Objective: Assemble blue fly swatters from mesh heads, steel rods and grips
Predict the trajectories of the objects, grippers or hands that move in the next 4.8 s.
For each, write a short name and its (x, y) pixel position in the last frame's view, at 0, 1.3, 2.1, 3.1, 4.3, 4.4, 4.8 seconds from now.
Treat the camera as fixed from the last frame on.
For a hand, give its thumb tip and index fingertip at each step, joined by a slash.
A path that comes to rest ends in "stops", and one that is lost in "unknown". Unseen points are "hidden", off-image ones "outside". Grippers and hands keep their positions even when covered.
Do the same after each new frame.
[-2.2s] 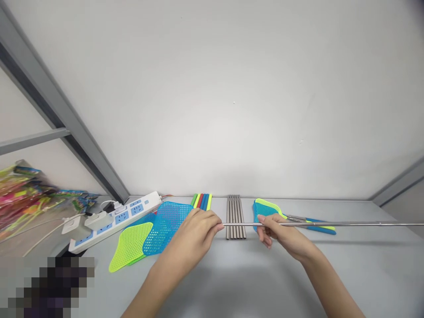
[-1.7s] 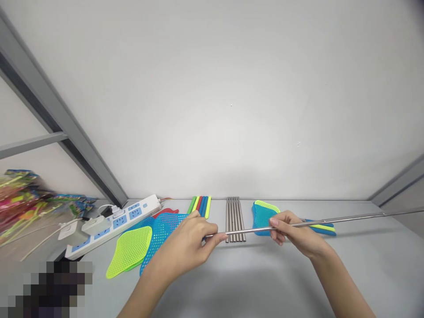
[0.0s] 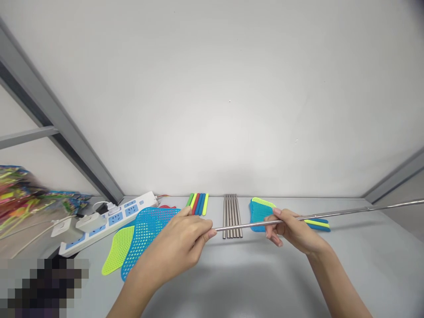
blue fly swatter with telescopic steel rod: (282, 221) (286, 225) (284, 227) stops
left hand: (212, 233)/(198, 247) (220, 233)/(206, 249) (223, 235)/(211, 251) (226, 235)/(220, 252) (226, 238)/(229, 250) (226, 238)/(230, 249) (231, 239)/(231, 245)
right hand: (273, 208)/(268, 238) (261, 216)/(256, 247) (255, 219)/(251, 251) (249, 220)/(245, 253) (242, 222)/(237, 256) (242, 222)/(238, 256) (244, 222)/(241, 248)

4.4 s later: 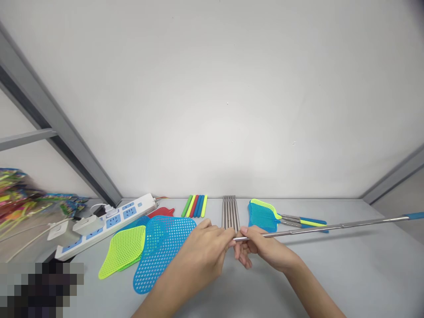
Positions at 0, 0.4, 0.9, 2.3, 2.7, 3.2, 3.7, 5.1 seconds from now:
blue fly swatter with telescopic steel rod: (282, 233) (281, 232) (304, 226) stops
left hand: (226, 241)/(230, 253) (231, 243)/(232, 249) (209, 231)/(213, 202) (212, 226)/(208, 202) (212, 226)/(208, 201) (212, 226)/(207, 203) (214, 226)/(208, 203) (217, 230)/(207, 204)
right hand: (242, 226)/(238, 260) (244, 225)/(241, 252) (258, 216)/(256, 240) (258, 218)/(253, 249) (261, 216)/(254, 248) (260, 217)/(253, 248) (262, 215)/(254, 248) (256, 218)/(267, 253)

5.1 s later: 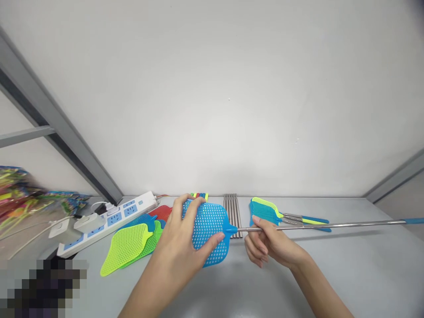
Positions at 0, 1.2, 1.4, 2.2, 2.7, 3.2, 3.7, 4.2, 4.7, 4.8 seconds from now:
left hand: (216, 229)/(206, 202) (221, 230)/(209, 201) (221, 230)/(209, 200) (224, 230)/(212, 201) (224, 233)/(214, 200) (224, 236)/(217, 201) (226, 235)/(218, 201) (225, 240)/(218, 206) (227, 257)/(222, 210) (227, 256)/(223, 212)
right hand: (256, 216)/(268, 252) (254, 216)/(266, 252) (254, 216)/(268, 251) (256, 216)/(267, 254) (257, 215)/(265, 253) (257, 215)/(262, 254) (256, 216)/(261, 253) (251, 218)/(254, 252) (247, 220)/(246, 253) (247, 220)/(246, 252)

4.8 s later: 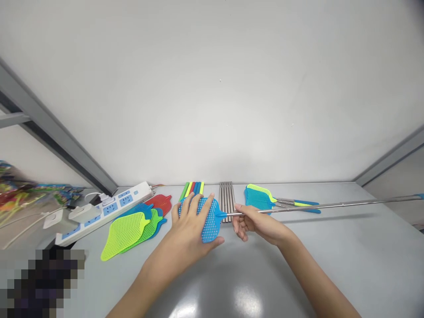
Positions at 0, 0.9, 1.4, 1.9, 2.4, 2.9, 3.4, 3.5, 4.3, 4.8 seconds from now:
blue fly swatter with telescopic steel rod: (295, 208) (287, 208) (281, 209) (282, 209) (276, 214) (276, 215) (271, 204) (271, 205) (270, 212) (270, 210)
left hand: (220, 236)/(216, 197) (223, 230)/(218, 194) (217, 239)/(215, 212) (216, 229)/(213, 232) (217, 229)/(206, 242) (216, 229)/(207, 242) (210, 227)/(200, 242) (210, 231)/(201, 245) (204, 238)/(201, 252) (203, 227)/(197, 243)
right hand: (239, 203)/(237, 232) (255, 198)/(253, 217) (255, 198)/(257, 221) (246, 207)/(246, 227) (245, 211)/(242, 239) (246, 210)/(244, 245) (272, 188)/(282, 213) (276, 186)/(285, 210) (268, 200)/(276, 229) (267, 200)/(277, 227)

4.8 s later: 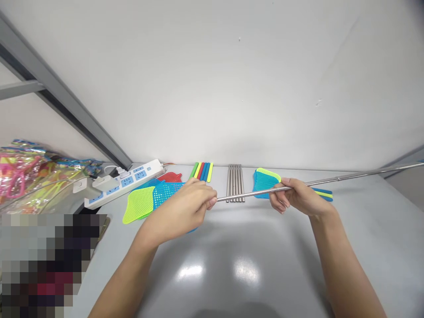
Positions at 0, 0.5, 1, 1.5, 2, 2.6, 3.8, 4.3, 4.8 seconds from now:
blue fly swatter with telescopic steel rod: (285, 188) (284, 188) (285, 189) (286, 188) (287, 188) (288, 188) (275, 185) (272, 181) (275, 180)
left hand: (214, 199)/(207, 214) (213, 198)/(206, 211) (211, 197)/(203, 210) (211, 197)/(203, 209) (214, 197)/(204, 209) (213, 198)/(206, 210) (212, 193)/(221, 198) stops
right hand: (281, 180)/(290, 206) (277, 180)/(286, 204) (274, 179)/(283, 206) (271, 180)/(284, 206) (268, 181)/(280, 207) (265, 182)/(277, 209) (259, 177)/(266, 197) (267, 172)/(271, 190) (275, 169)/(277, 186)

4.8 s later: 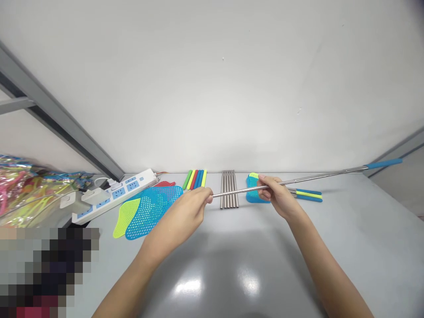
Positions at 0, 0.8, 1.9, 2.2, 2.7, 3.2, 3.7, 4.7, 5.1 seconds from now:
blue fly swatter with telescopic steel rod: (262, 187) (284, 182) (282, 197) (282, 197) (282, 197) (275, 198) (282, 196) (293, 191) (292, 192)
left hand: (203, 201)/(210, 209) (226, 208)/(224, 219) (236, 216)/(232, 233) (238, 216)/(232, 233) (238, 217)/(233, 235) (242, 219)/(238, 236) (238, 216)/(236, 232) (236, 205)/(232, 215) (237, 206)/(233, 216)
right hand: (262, 176)/(264, 193) (278, 165)/(278, 175) (302, 172)/(301, 194) (302, 173)/(299, 195) (299, 175)/(297, 195) (293, 172)/(295, 191) (294, 173)/(296, 192) (307, 173)/(313, 189) (307, 173)/(314, 188)

